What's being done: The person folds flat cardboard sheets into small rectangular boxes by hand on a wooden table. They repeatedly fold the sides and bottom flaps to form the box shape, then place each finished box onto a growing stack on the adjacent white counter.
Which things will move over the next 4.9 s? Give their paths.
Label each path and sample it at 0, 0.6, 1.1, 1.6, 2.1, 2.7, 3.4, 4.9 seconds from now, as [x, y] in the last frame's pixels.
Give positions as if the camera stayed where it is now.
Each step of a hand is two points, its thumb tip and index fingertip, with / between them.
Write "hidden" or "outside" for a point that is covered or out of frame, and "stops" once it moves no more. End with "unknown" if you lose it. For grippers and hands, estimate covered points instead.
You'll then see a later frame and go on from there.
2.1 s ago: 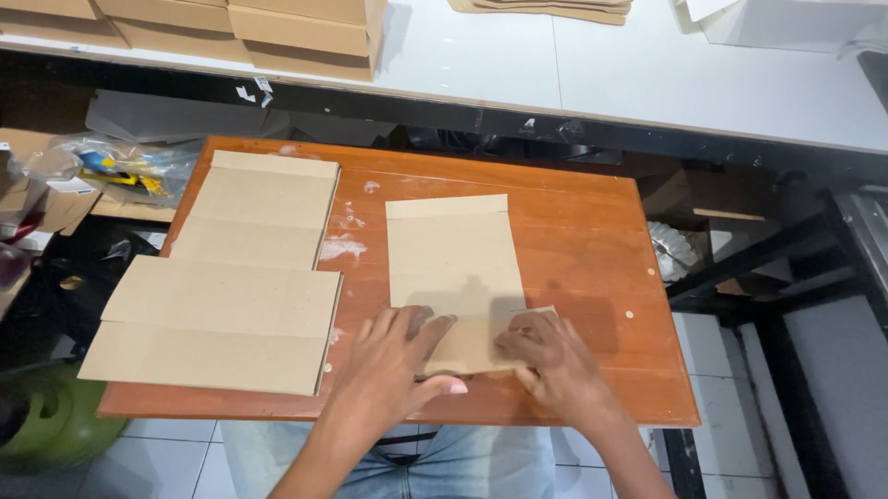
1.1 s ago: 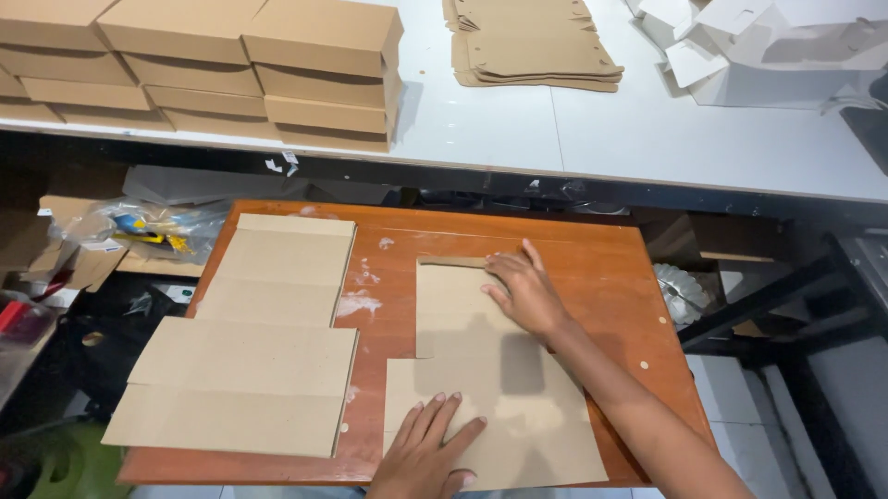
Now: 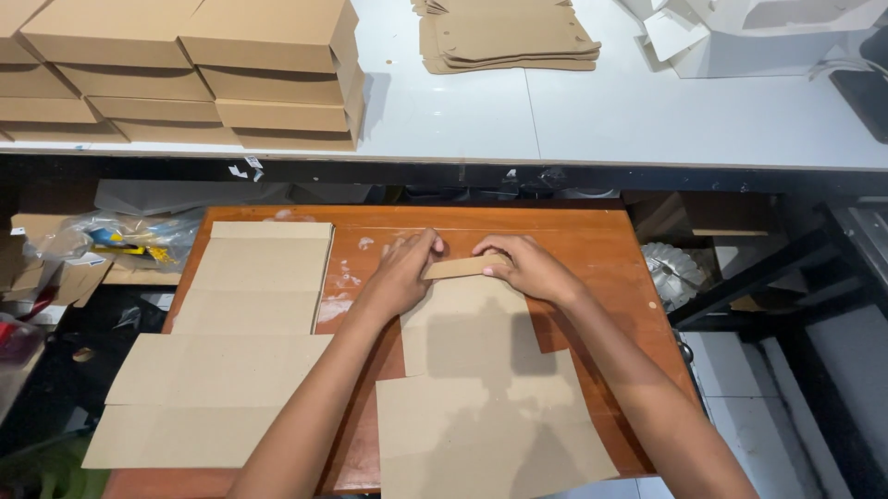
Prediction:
brown cardboard box blank: [479, 381] [483, 409] [488, 425] [490, 420] [484, 433] [480, 388] [476, 370] [471, 366]
left hand: [433, 279]/[439, 255] [462, 391]/[481, 336] [482, 378]/[475, 328] [459, 382]/[444, 330] [405, 377]/[409, 317] [392, 446]/[395, 405] outside/[462, 460] [464, 462]/[446, 421]
right hand: [485, 271]/[474, 257] [498, 376]/[513, 382] [484, 340]/[473, 316] [513, 364]/[516, 318] [539, 389]/[553, 311] outside/[469, 444] outside/[478, 433] [411, 399]/[411, 343]

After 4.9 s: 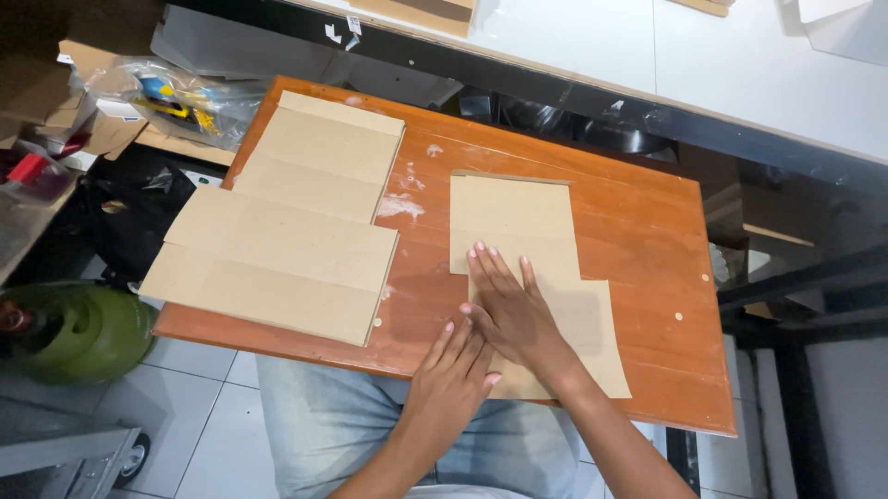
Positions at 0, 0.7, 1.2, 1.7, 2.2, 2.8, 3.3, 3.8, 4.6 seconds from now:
brown cardboard box blank: [527, 288] [524, 310] [522, 308] [523, 300] [524, 300] [523, 302] [529, 304] [526, 308] [523, 313]
left hand: [500, 373]/[491, 334] [490, 321]/[486, 277] [506, 344]/[499, 284] [515, 344]/[500, 290] [506, 281]/[474, 229] [481, 252]/[458, 207] [488, 258]/[478, 211] [518, 287]/[489, 242] [516, 285]/[487, 241]
right hand: [462, 306]/[469, 255] [491, 341]/[502, 290] [472, 319]/[465, 277] [468, 226]/[470, 184] [495, 209]/[498, 178] [488, 215]/[502, 180] [523, 196]/[524, 185] [470, 229]/[464, 203] [468, 216]/[466, 206]

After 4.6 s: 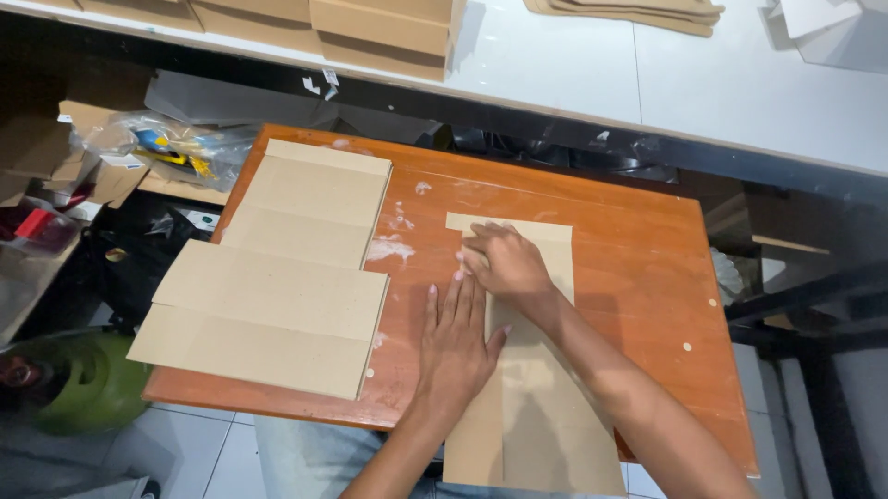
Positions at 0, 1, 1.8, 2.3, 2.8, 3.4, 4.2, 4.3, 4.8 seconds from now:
left hand: [510, 326]/[479, 280] [512, 324]/[480, 282] [513, 327]/[482, 282] [514, 329]/[486, 292] [530, 265]/[539, 233] [530, 264]/[536, 228] [526, 249]/[531, 233] [530, 249]/[531, 233] [529, 256]/[529, 236]
right hand: [458, 254]/[457, 242] [449, 241]/[466, 220] [539, 253]/[572, 225] [520, 242]/[527, 215] [556, 234]/[547, 216] [552, 222]/[534, 226] [537, 292]/[533, 269] [520, 303]/[533, 268] [527, 264]/[537, 236]

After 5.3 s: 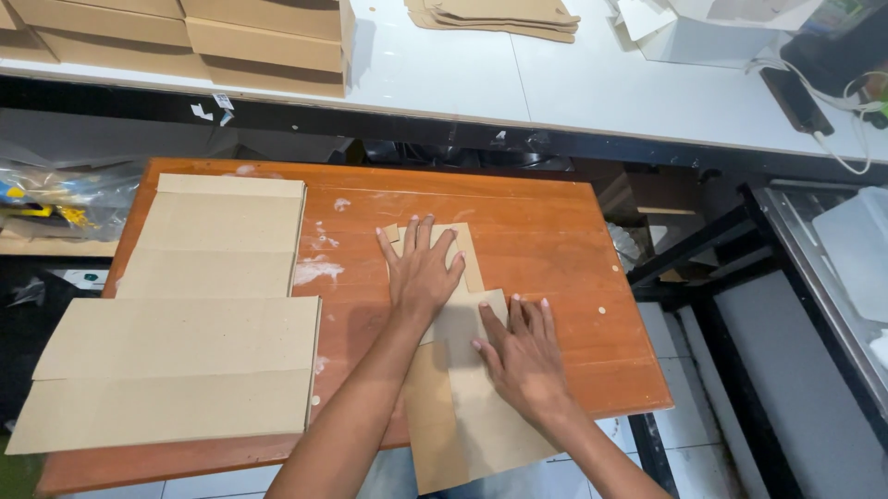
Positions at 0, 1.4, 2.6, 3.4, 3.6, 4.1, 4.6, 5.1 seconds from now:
brown cardboard box blank: [465, 349] [451, 357] [442, 340] [444, 348] [445, 345] [433, 337] stops
left hand: [460, 254]/[455, 235] [488, 292]/[479, 240] [476, 294]/[499, 267] [481, 336]/[496, 281] [480, 335]/[497, 280] [474, 345]/[493, 322] [470, 343]/[495, 323] [433, 404]/[446, 355]
right hand: [478, 341]/[483, 308] [486, 412]/[488, 362] [477, 380]/[470, 389] [532, 433]/[525, 392] [548, 419]/[594, 371] [502, 415]/[498, 379] [524, 474]/[523, 420] [538, 435]/[543, 410]

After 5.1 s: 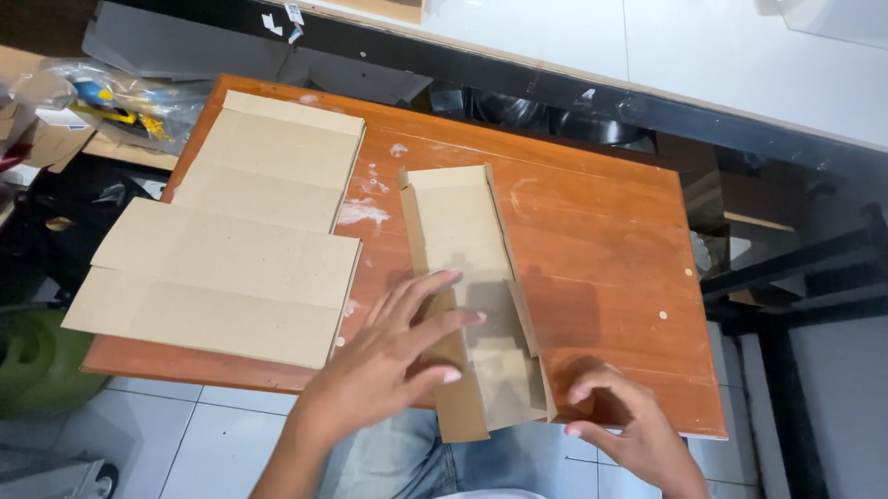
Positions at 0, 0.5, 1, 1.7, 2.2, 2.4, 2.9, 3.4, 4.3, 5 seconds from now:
brown cardboard box blank: [475, 298] [466, 304] [463, 281] [475, 278] [480, 311] [485, 301] [479, 315] [472, 324] [477, 328] [490, 351]
left hand: [459, 369]/[482, 322] [489, 459]/[475, 359] [422, 330]/[416, 268] [434, 303]/[387, 238] [443, 277]/[398, 227] [426, 259]/[416, 210] [412, 260]/[415, 213] [387, 254]/[406, 242] [409, 254]/[414, 235] [399, 348]/[443, 320]
right hand: [563, 427]/[574, 403] [532, 411]/[543, 353] [531, 302]/[531, 263] [535, 319]/[535, 261] [517, 297]/[538, 321] [541, 282]/[588, 242] [560, 280]/[570, 246] [556, 282]/[566, 254] [559, 324]/[551, 263] [518, 400]/[538, 330]

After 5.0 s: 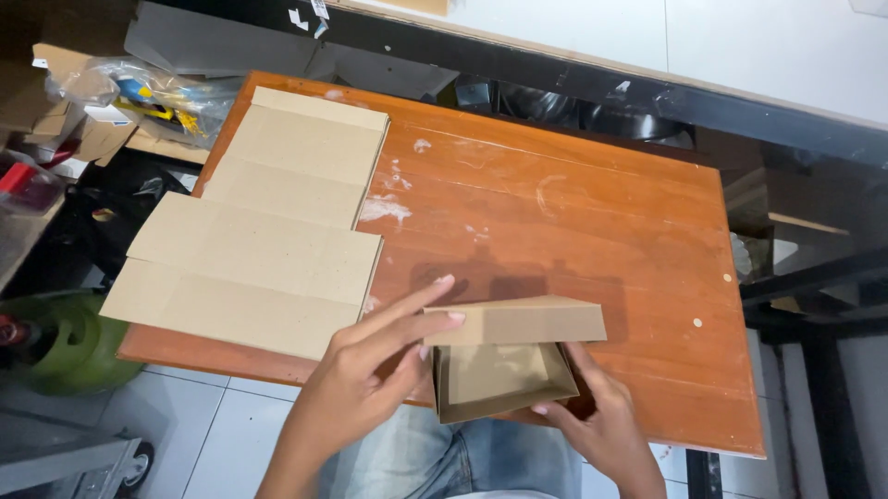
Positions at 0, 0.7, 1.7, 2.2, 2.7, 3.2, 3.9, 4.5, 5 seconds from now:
left hand: [417, 348]/[462, 321] [447, 412]/[479, 415] [448, 408]/[472, 396] [444, 412]/[473, 400] [434, 406]/[465, 382] [432, 402]/[464, 379] [447, 403]/[456, 366] [440, 394]/[429, 336] [470, 400]/[478, 305]
right hand: [538, 404]/[562, 333] [563, 373]/[567, 366] [575, 380]/[564, 364] [574, 372]/[592, 356] [594, 374]/[606, 364] [594, 367]/[584, 359] [576, 382]/[571, 381] [573, 389]/[568, 371] [539, 385]/[526, 302]

